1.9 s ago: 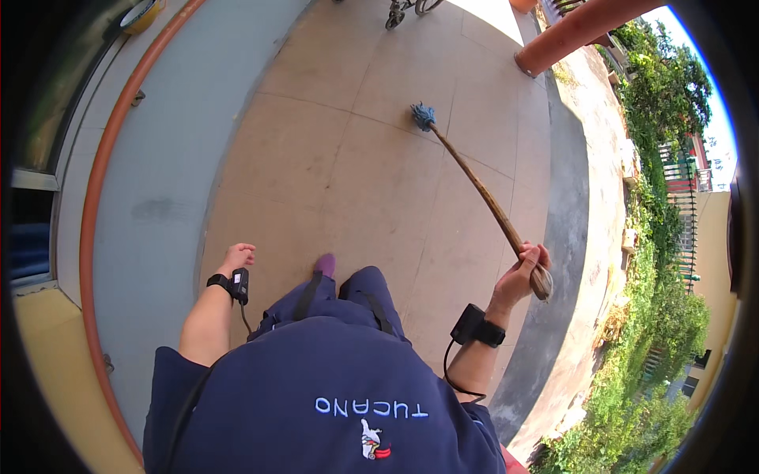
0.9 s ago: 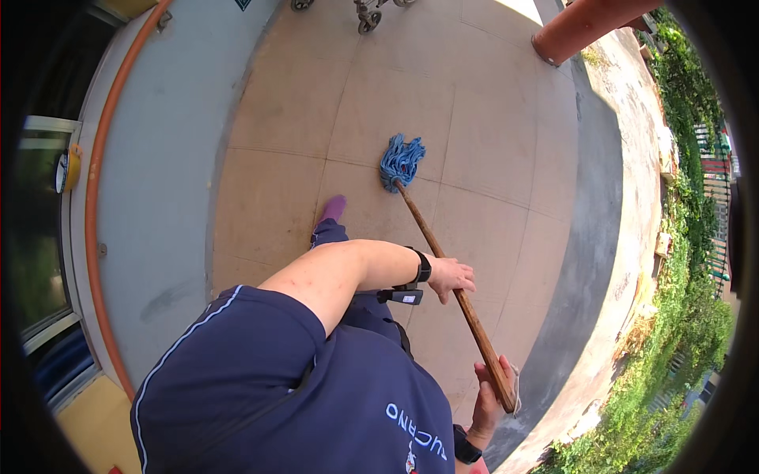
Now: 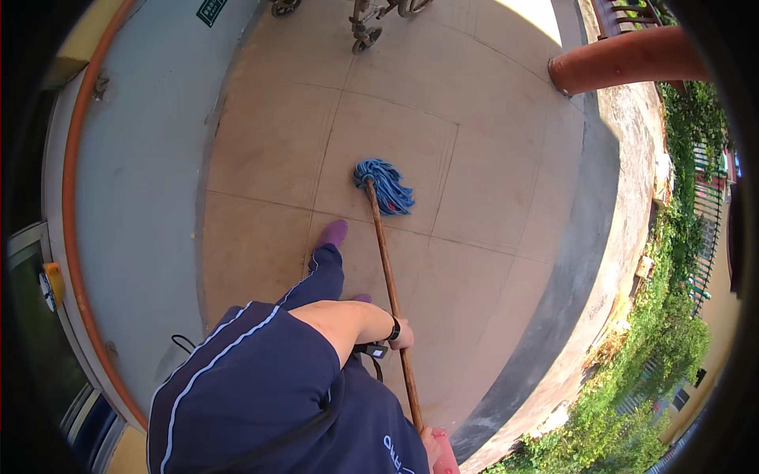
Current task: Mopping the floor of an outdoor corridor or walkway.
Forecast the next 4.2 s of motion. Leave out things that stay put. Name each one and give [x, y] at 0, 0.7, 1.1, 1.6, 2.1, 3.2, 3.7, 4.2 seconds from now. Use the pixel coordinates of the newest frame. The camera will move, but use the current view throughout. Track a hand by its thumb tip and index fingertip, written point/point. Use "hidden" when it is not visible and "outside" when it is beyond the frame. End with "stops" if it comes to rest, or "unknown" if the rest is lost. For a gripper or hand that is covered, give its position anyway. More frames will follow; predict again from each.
blue string mop with wooden handle: [387, 267] [314, 161] [426, 269] [419, 256] [269, 159] [458, 315] [463, 171] [442, 130]
left hand: [395, 341]/[399, 343] [336, 203]/[345, 190] [458, 340]/[464, 328] [457, 324]/[459, 322] [299, 188]/[304, 177] [447, 374]/[452, 368] [470, 222]/[474, 216] [442, 175]/[448, 168]
right hand: [422, 428]/[430, 426] [381, 272]/[388, 265] [497, 402]/[504, 397] [496, 399]/[503, 394] [340, 240]/[345, 245] [454, 428]/[460, 424] [493, 289]/[497, 284] [480, 252]/[483, 246]

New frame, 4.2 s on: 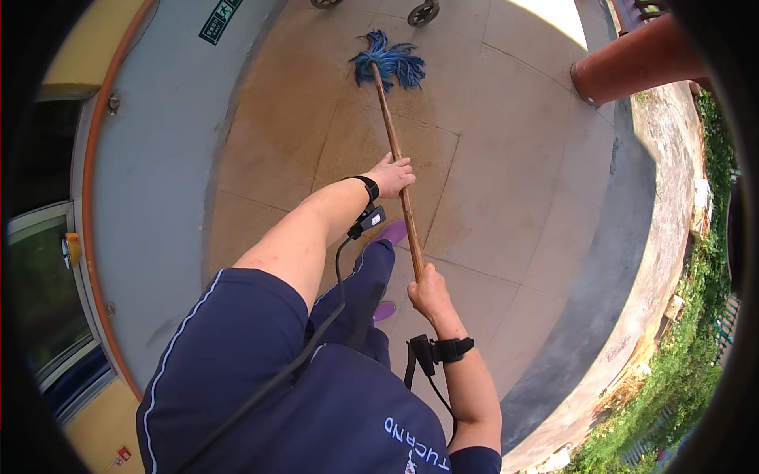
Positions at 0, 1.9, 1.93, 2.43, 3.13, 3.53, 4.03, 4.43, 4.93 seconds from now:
blue string mop with wooden handle: [393, 140] [505, 162] [509, 168] [504, 347] [562, 288] [583, 156] [568, 247] [549, 347] [582, 302]
left hand: [399, 189]/[407, 182] [482, 212]/[493, 207] [486, 224]/[496, 220] [457, 403]/[464, 400] [533, 340]/[534, 339] [558, 196]/[563, 192] [541, 315]/[548, 306] [503, 415]/[507, 409] [548, 359]/[552, 357]
right hand: [418, 279]/[426, 273] [502, 286]/[508, 260] [503, 301]/[510, 275] [446, 462]/[457, 449] [531, 414]/[542, 392] [577, 254]/[582, 234] [554, 372]/[564, 352] [499, 462]/[510, 448] [545, 409]/[553, 395]

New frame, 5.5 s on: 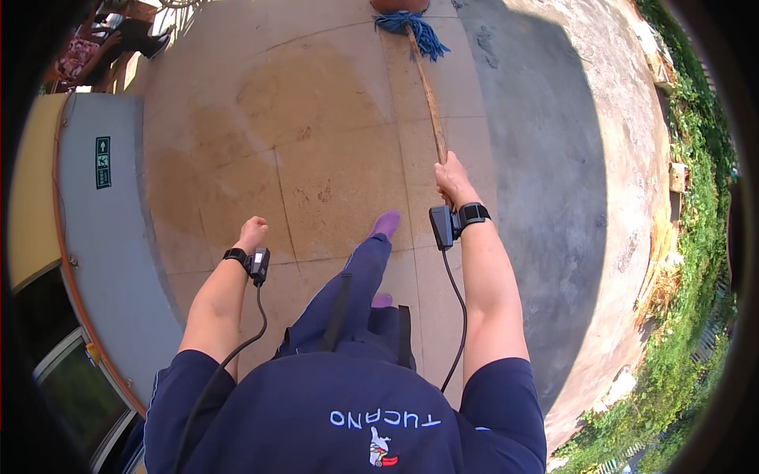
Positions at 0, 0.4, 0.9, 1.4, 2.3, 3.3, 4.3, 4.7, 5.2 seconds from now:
blue string mop with wooden handle: [428, 92] [456, 197] [468, 315] [464, 201] [473, 230] [501, 281] [463, 347] [468, 381] [407, 331]
left hand: [266, 224]/[265, 221] [261, 310]/[262, 306] [333, 332]/[332, 327] [321, 318]/[321, 315] [332, 348]/[332, 343] [348, 350]/[347, 346] [387, 352]/[387, 347] [374, 382]/[374, 377] [435, 374]/[450, 363]
right hand: [439, 162]/[444, 162] [474, 330]/[486, 318] [477, 431]/[487, 418] [535, 305]/[539, 282] [514, 335]/[521, 321] [515, 380]/[524, 364] [469, 440]/[477, 428] [492, 461]/[495, 459] [488, 399]/[490, 392]

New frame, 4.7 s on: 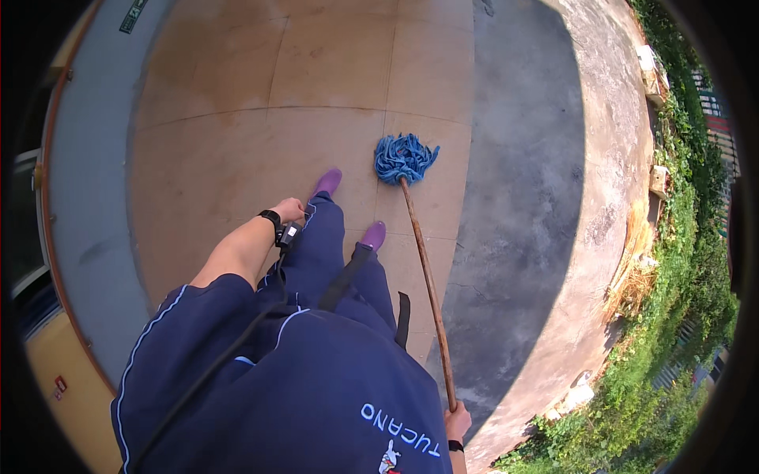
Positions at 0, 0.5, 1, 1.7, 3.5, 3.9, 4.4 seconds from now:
blue string mop with wooden handle: [425, 261] [364, 102] [245, 19] [358, 208] [375, 262] [404, 314] [421, 215]
left hand: [303, 211]/[305, 208] [388, 162]/[411, 142] [213, 249]/[212, 245] [383, 255]/[404, 240] [391, 337]/[400, 328] [381, 393]/[386, 392] [402, 278]/[412, 272]
right hand: [452, 404]/[457, 400] [461, 217]/[465, 205] [262, 44]/[265, 41] [426, 363]/[437, 339] [399, 402]/[411, 384] [374, 458]/[388, 444] [389, 340]/[400, 321]

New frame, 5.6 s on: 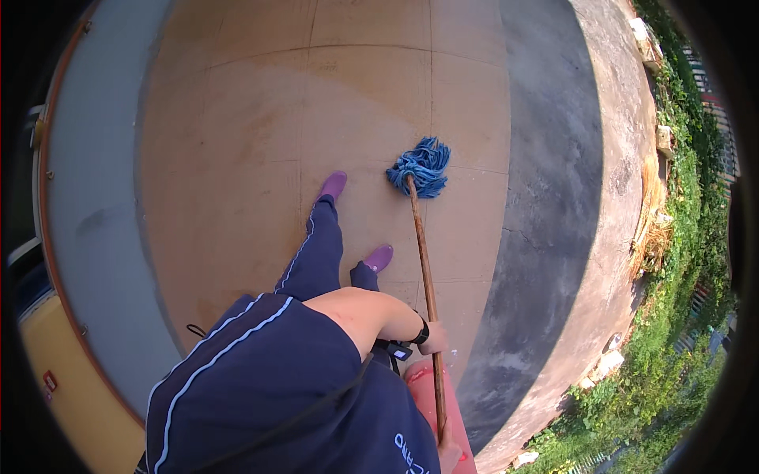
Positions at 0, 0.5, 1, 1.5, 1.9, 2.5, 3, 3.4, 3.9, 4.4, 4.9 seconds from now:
blue string mop with wooden handle: [425, 263] [298, 99] [268, 126] [412, 273] [392, 232] [184, 107] [255, 197] [311, 270] [190, 132] [140, 83] [196, 191]
left hand: [428, 347]/[433, 344] [337, 136]/[344, 128] [311, 172]/[313, 150] [434, 362]/[444, 356] [436, 312]/[441, 310] [212, 131]/[215, 113] [315, 275]/[320, 259] [349, 361]/[359, 358] [218, 174]/[225, 167] [156, 195]/[161, 190] [164, 213]/[168, 206]
right hand: [439, 434]/[455, 414] [395, 195]/[386, 163] [347, 225]/[351, 200] [455, 443]/[469, 425] [461, 409]/[470, 381] [214, 155]/[217, 134] [333, 341]/[337, 311] [355, 440]/[369, 420] [218, 230]/[219, 201] [159, 116]/[162, 101] [233, 332]/[235, 306]

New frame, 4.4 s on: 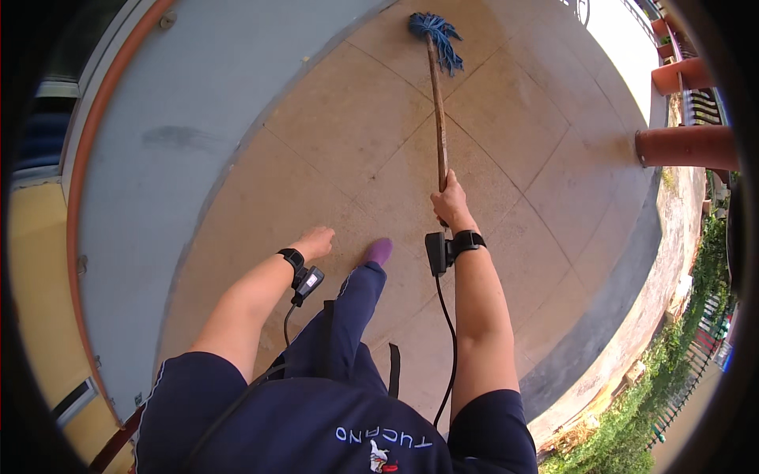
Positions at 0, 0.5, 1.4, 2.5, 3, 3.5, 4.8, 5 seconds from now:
blue string mop with wooden handle: [439, 104] [389, 285] [392, 68] [340, 266] [332, 185] [329, 28] [251, 242] [248, 167]
left hand: [328, 239]/[333, 232] [331, 273]/[336, 265] [238, 228]/[240, 227] [239, 224]/[241, 221] [225, 233]/[228, 232] [184, 231]/[187, 230] [250, 296]/[255, 296] [243, 215]/[265, 211]
right hand: [437, 192]/[447, 172] [375, 438]/[390, 422] [393, 153]/[396, 153] [333, 425]/[347, 412] [317, 332]/[327, 320] [319, 71]/[325, 68] [219, 387]/[235, 376] [219, 291]/[242, 276]

